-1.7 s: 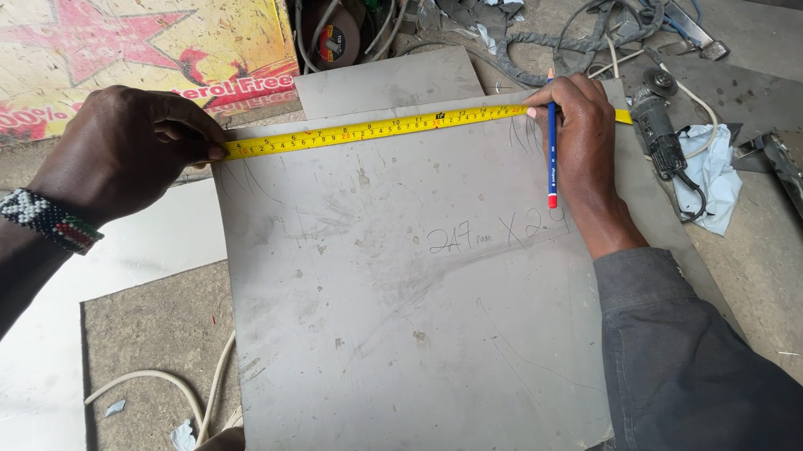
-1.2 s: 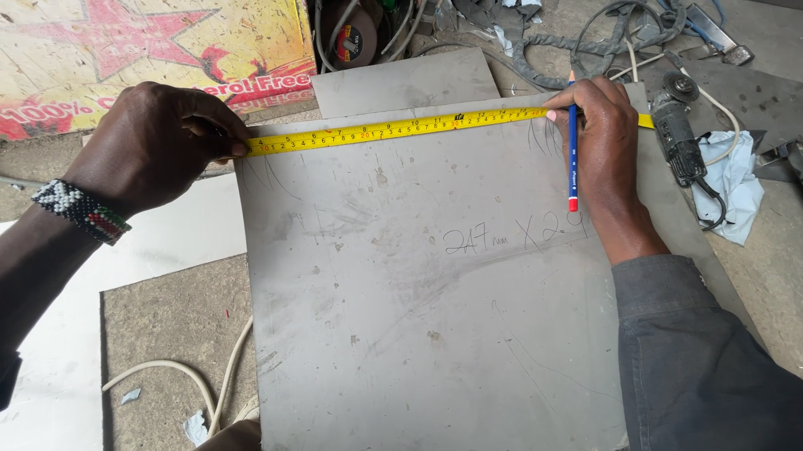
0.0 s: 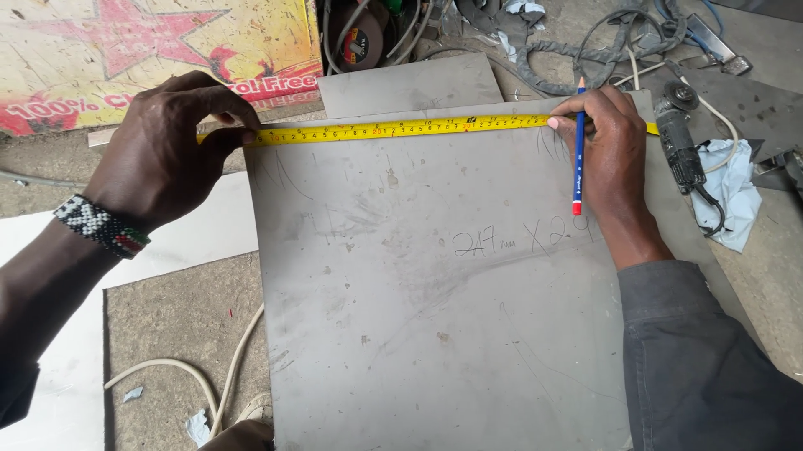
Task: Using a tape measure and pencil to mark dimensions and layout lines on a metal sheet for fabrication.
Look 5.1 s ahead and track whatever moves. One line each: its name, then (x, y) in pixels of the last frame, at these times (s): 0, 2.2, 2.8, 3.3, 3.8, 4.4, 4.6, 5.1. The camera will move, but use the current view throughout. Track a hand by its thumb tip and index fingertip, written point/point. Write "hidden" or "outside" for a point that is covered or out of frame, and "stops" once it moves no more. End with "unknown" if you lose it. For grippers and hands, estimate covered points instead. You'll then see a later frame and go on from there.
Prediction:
yellow tape measure: (420, 127) outside outside outside outside outside outside outside
blue pencil with red end: (580, 147) hidden hidden hidden hidden outside outside outside
left hand: (250, 133)/(254, 132) outside outside outside outside outside stops

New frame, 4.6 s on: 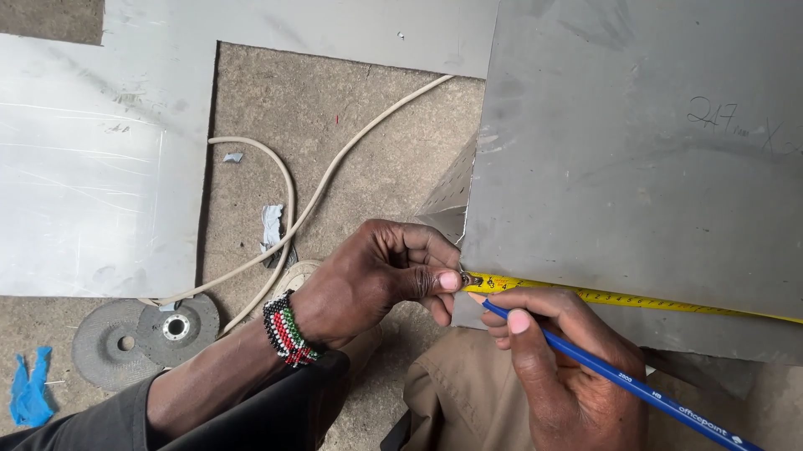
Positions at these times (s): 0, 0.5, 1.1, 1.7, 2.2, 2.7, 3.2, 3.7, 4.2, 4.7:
yellow tape measure: (612, 299) (617, 298) (646, 301) (643, 302) (636, 301) (654, 306) (657, 308) (653, 307) (651, 306) (642, 306)
blue pencil with red end: (617, 376) (607, 383) (669, 323) (669, 362) (655, 381) (695, 378) (697, 377) (690, 382) (688, 377) (689, 340)
left hand: (461, 284)/(464, 281) (464, 282)/(463, 280) (475, 286)/(473, 290) (474, 283)/(470, 292) (472, 284)/(467, 292) (477, 287)/(476, 297) (476, 293)/(479, 297) stops
right hand: (519, 313)/(493, 303) (510, 309)/(488, 300) (526, 306)/(495, 323) (533, 300)/(497, 304) (516, 305)/(485, 300) (553, 308)/(513, 303) (558, 313)/(528, 307) (553, 314)/(526, 310) (558, 309)/(531, 311) (547, 314)/(516, 322)

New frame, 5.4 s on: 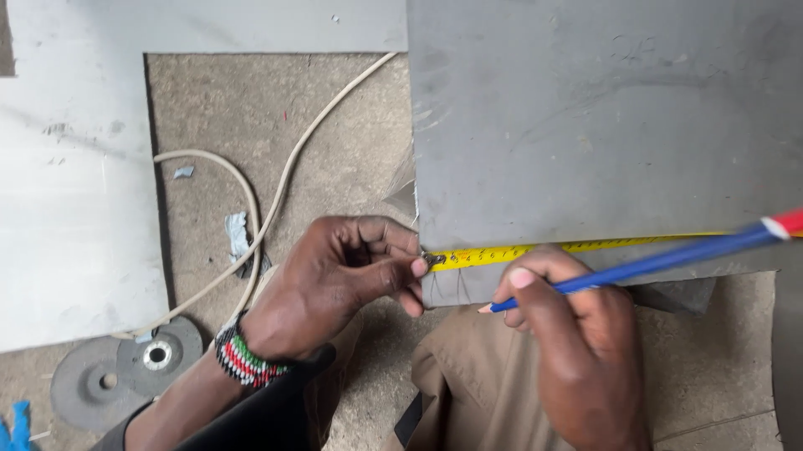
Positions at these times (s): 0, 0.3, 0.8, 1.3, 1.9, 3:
yellow tape measure: (583, 246) (562, 213) (552, 184) (532, 180) (525, 180) (567, 198)
blue pencil with red end: (646, 264) (735, 319) (663, 240) (605, 220) (607, 213) (698, 237)
left hand: (428, 267)/(430, 265) (417, 220)/(419, 217) (416, 152)/(423, 159) (447, 155)/(473, 159) (452, 157)/(469, 165) (453, 163)/(468, 170)
right hand: (532, 270)/(506, 299) (659, 236)/(609, 224) (626, 208)/(628, 191) (573, 188)/(571, 185) (572, 189)/(576, 181) (670, 223)/(659, 223)

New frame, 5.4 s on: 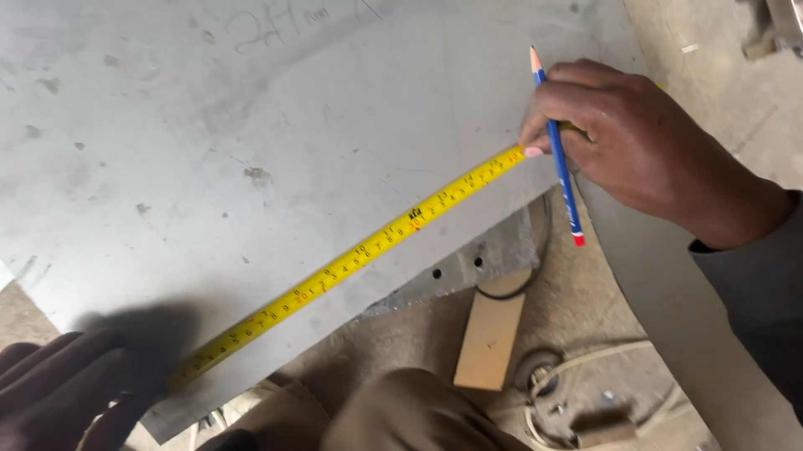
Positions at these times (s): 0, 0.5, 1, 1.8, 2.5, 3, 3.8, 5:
yellow tape measure: (358, 257) (325, 262) (316, 260) (332, 268) (332, 269) (328, 282) (325, 284) (481, 215)
blue pencil with red end: (557, 145) (554, 150) (546, 187) (554, 178) (549, 186) (544, 182) (538, 184) (554, 208)
right hand: (537, 136)/(532, 154) (527, 129)/(531, 146) (512, 171)/(521, 171) (533, 175)/(540, 178) (530, 171)/(536, 180) (520, 171)/(521, 178) (510, 175)/(515, 180) (530, 191)/(547, 204)

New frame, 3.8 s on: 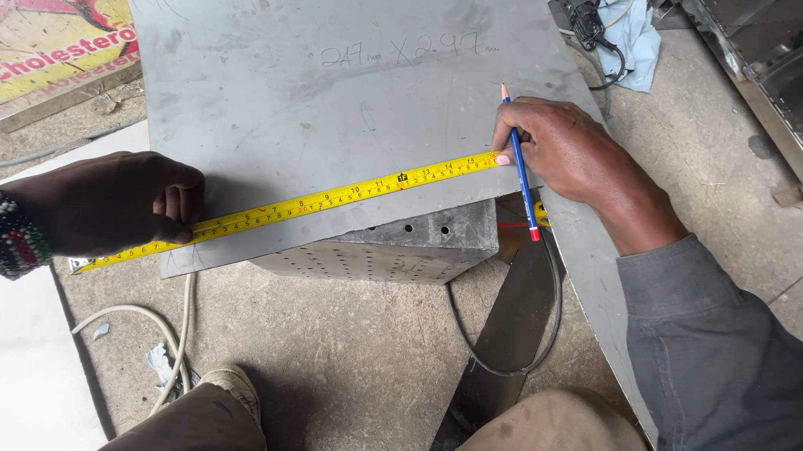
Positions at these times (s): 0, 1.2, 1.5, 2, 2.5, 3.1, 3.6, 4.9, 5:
yellow tape measure: (345, 193) (469, 168) (475, 169) (472, 171) (470, 171) (469, 170) (469, 171) (475, 168) (475, 168)
blue pencil with red end: (519, 163) (525, 167) (538, 150) (596, 132) (589, 127) (592, 126) (588, 130) (609, 127) (608, 136)
left hand: (185, 238)/(178, 237) (433, 181)/(441, 170) stops
right hand: (499, 155)/(501, 155) (508, 156)/(516, 156) (524, 123)/(513, 120) (522, 157)/(511, 160) (519, 157)/(507, 166) (524, 150)/(506, 166) (515, 155)/(503, 169) (535, 146)/(519, 157) (528, 153)/(517, 153)

